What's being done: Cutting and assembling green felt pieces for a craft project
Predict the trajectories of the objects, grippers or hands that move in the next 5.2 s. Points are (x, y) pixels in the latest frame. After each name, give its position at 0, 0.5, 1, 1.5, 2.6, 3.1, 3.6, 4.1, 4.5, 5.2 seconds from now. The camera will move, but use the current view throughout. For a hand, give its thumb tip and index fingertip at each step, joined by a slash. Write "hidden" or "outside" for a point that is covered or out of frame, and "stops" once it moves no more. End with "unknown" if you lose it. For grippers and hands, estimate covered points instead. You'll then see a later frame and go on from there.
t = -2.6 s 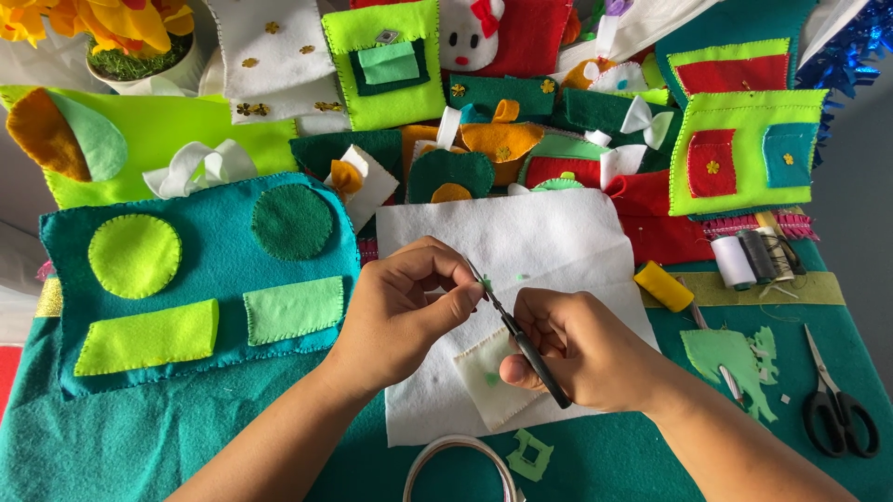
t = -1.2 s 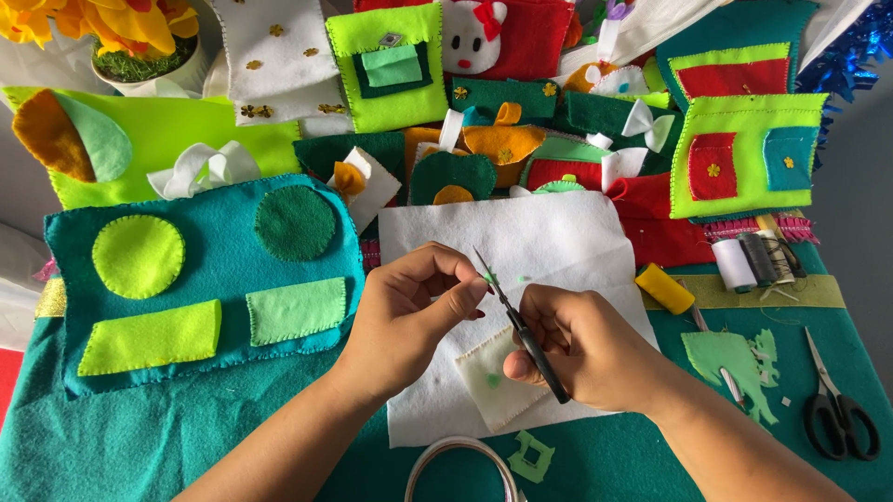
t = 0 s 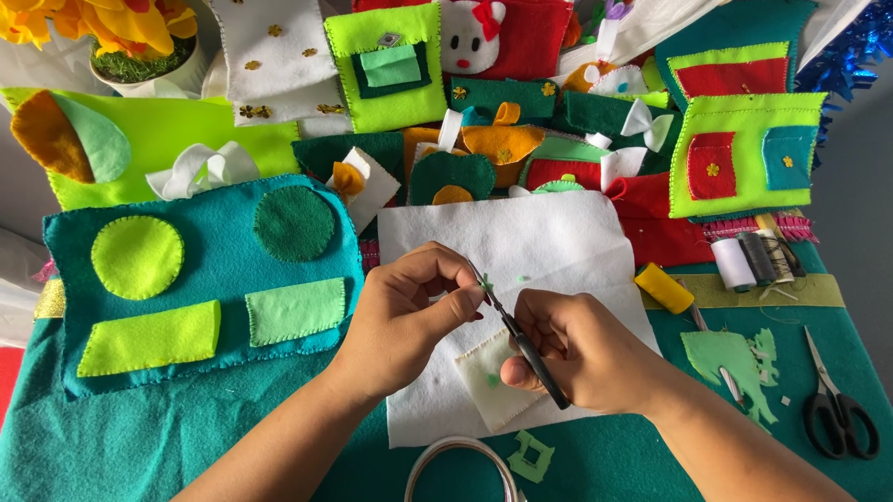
black-handled scissors: (519, 337) (521, 331) (521, 337) (520, 337) (520, 334) (521, 334) (520, 336) (520, 334) (519, 335) (628, 247)
right hand: (497, 379)/(521, 352) (498, 371)/(522, 350) (499, 373)/(521, 354) (498, 380)/(522, 353) (495, 377)/(524, 352) (498, 374)/(517, 351) (498, 375)/(523, 351) (495, 373)/(526, 350) (495, 374)/(522, 350) (637, 284)/(650, 215)

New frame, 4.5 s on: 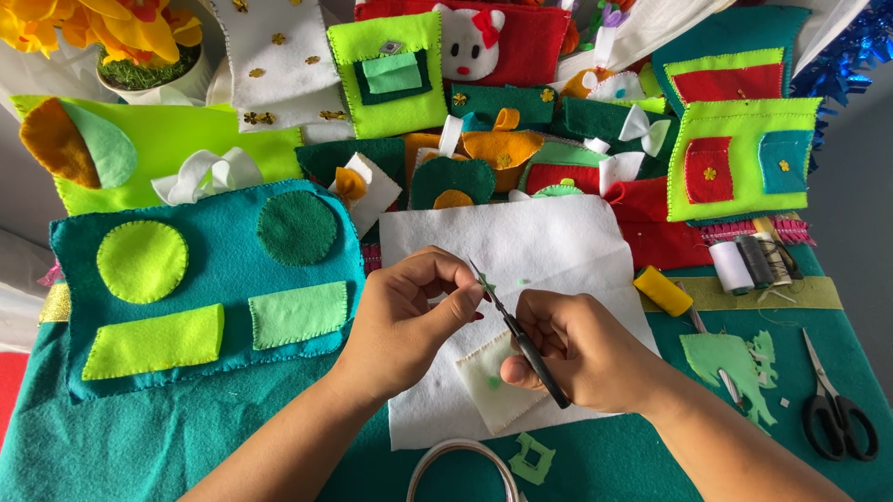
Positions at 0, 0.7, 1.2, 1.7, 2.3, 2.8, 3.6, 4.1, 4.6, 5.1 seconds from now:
black-handled scissors: (519, 336) (626, 250) (645, 280) (623, 304) (654, 291) stops
tiny green felt piece: (486, 286) (484, 275) hidden hidden (519, 315) (522, 316) (517, 325) (511, 328) (533, 358) (533, 358)
left hand: (483, 290)/(481, 297) (480, 282)/(484, 285) (498, 301)/(499, 310) (510, 312)/(512, 316) (516, 320)/(516, 322) (518, 321)/(518, 321) (498, 328)/(503, 313) (498, 333)/(499, 319) (495, 325)/(498, 315) (504, 329)/(507, 319)
right hand: (495, 375)/(522, 351) (636, 286)/(648, 218) (650, 327)/(656, 280) (605, 279)/(608, 282) (526, 317)/(521, 321) (525, 317)/(524, 323) (529, 330)/(533, 335) (519, 327)/(531, 330) (577, 250)/(565, 249) (556, 291)/(543, 289)

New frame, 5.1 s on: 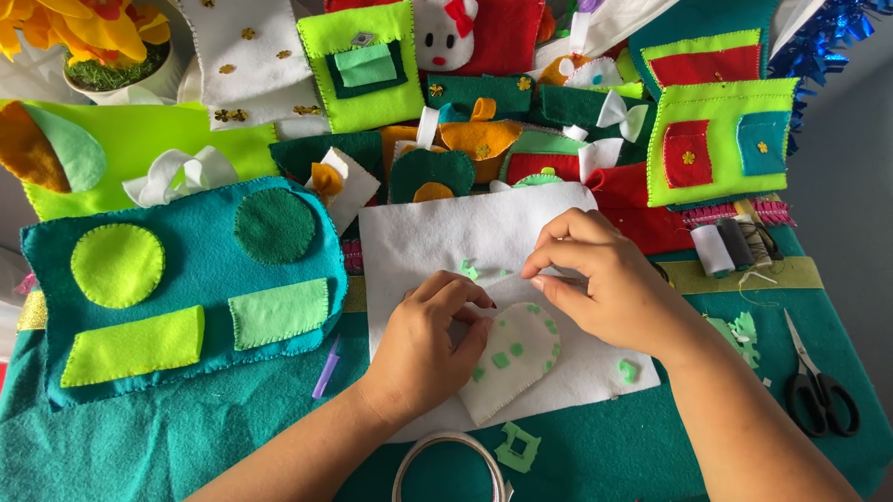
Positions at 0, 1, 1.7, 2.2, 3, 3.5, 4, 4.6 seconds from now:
right hand: (537, 282)/(524, 280) (513, 320)/(512, 318) (518, 339)/(524, 346) (514, 336)/(519, 342) (531, 321)/(536, 321) (522, 346)/(519, 351) (501, 318)/(501, 316) (539, 258)/(536, 256)

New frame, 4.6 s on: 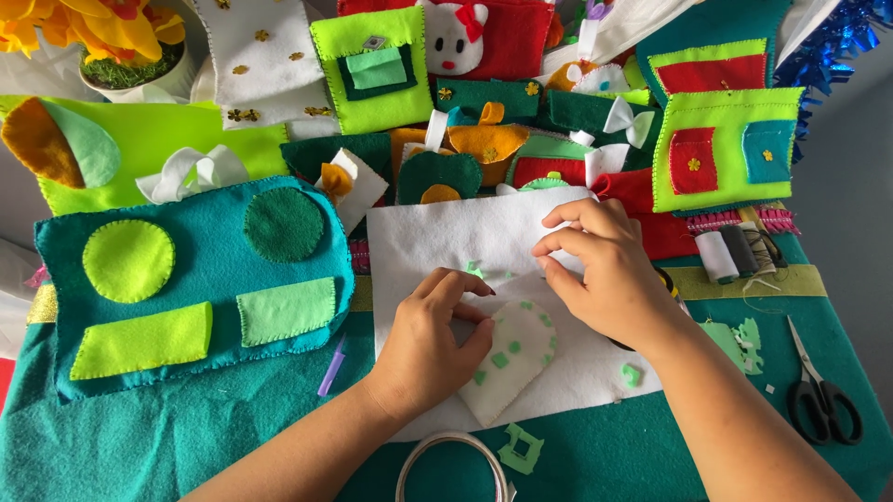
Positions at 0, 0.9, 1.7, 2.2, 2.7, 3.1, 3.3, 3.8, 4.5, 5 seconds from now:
white felt pouch with green shapes: (502, 361) (502, 361) (493, 366) (556, 277) (575, 316) (575, 316) (570, 313) (514, 327) stops
left hand: (483, 325)/(487, 297) (453, 295)/(487, 254) (457, 282)/(462, 239) (464, 284)/(459, 247) (473, 294)/(472, 258) (476, 296)/(476, 261) (470, 289)/(468, 255) (445, 273)/(441, 234) (517, 348)/(505, 324) (502, 330)/(497, 304)
right hand: (544, 261)/(541, 259) (517, 276)/(524, 276) (497, 326)/(512, 327) (625, 276)/(621, 274) (664, 333)/(652, 329) (629, 390)/(648, 376) (614, 372)/(612, 363) (507, 277)/(494, 262) (523, 351)/(520, 325) (654, 366)/(616, 332)

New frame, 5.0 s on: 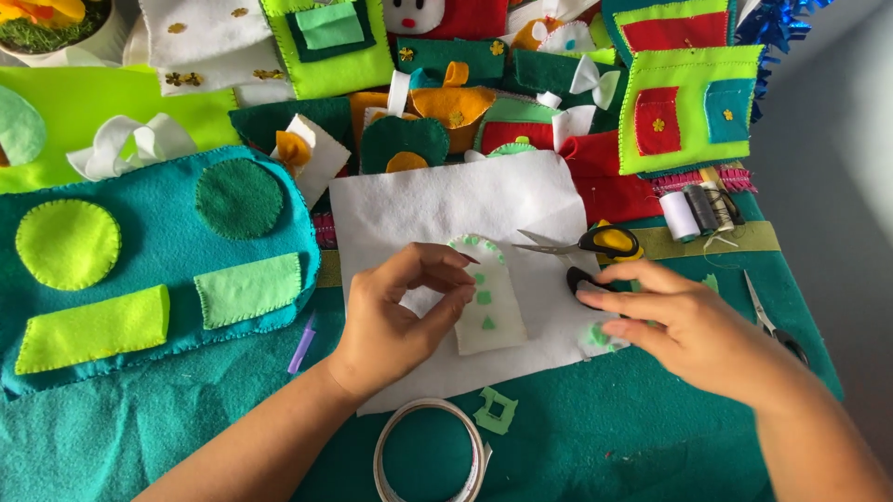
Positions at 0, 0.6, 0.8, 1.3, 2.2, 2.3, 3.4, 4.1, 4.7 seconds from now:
black-handled scissors: (582, 254) (582, 254) (582, 254) (582, 254) (579, 256) (583, 250) (585, 264) (554, 286) (618, 286)
mint green felt sheet with cutouts: (671, 313) (671, 320) (680, 318) (588, 358) (428, 254) (410, 243) (480, 304) (490, 324) (470, 288)
left hand: (472, 296)/(465, 270) (482, 310)/(480, 307) (483, 311)/(481, 308) (528, 427)/(565, 372) (466, 295)/(445, 256) (451, 280)/(444, 255) (506, 344)/(499, 312) (515, 369)/(483, 345) (500, 342)/(495, 274)
right hand: (620, 325)/(585, 294) (686, 311)/(688, 305) (713, 306)/(713, 302) (594, 324)/(579, 306) (596, 288)/(598, 244) (609, 274)/(608, 246) (580, 306)/(586, 262) (524, 310)/(546, 273) (594, 326)/(617, 279)

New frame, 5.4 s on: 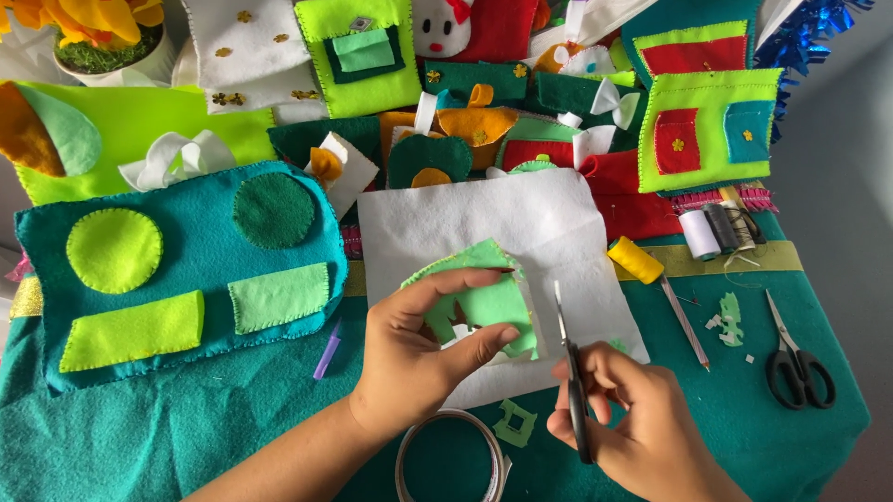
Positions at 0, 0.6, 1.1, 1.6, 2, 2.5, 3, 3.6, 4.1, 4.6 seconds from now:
black-handled scissors: (573, 376) (548, 401) (545, 391) (551, 391) (548, 384) (552, 387) (553, 387) (558, 391) (563, 394) (573, 396)
mint green felt sheet with cutouts: (480, 297) (477, 294) (479, 295) (486, 301) (486, 301) (492, 315) (492, 313) (503, 322) (509, 328) (515, 340)
left hand: (514, 337)/(500, 283) (520, 338)/(493, 275) (520, 338)/(493, 275) (525, 348)/(505, 281) (523, 348)/(504, 281) (532, 356)/(513, 283) (532, 359)/(512, 279) (542, 373)/(525, 283) (545, 385)/(533, 295) (543, 382)/(539, 359)
right hand: (546, 421)/(558, 389) (538, 429)/(526, 420) (534, 425)/(534, 421) (538, 422)/(535, 420) (539, 418)/(533, 417) (540, 419)/(536, 420) (542, 421)/(541, 421) (544, 424)/(545, 424) (549, 421)/(548, 425) (569, 425)/(558, 420)

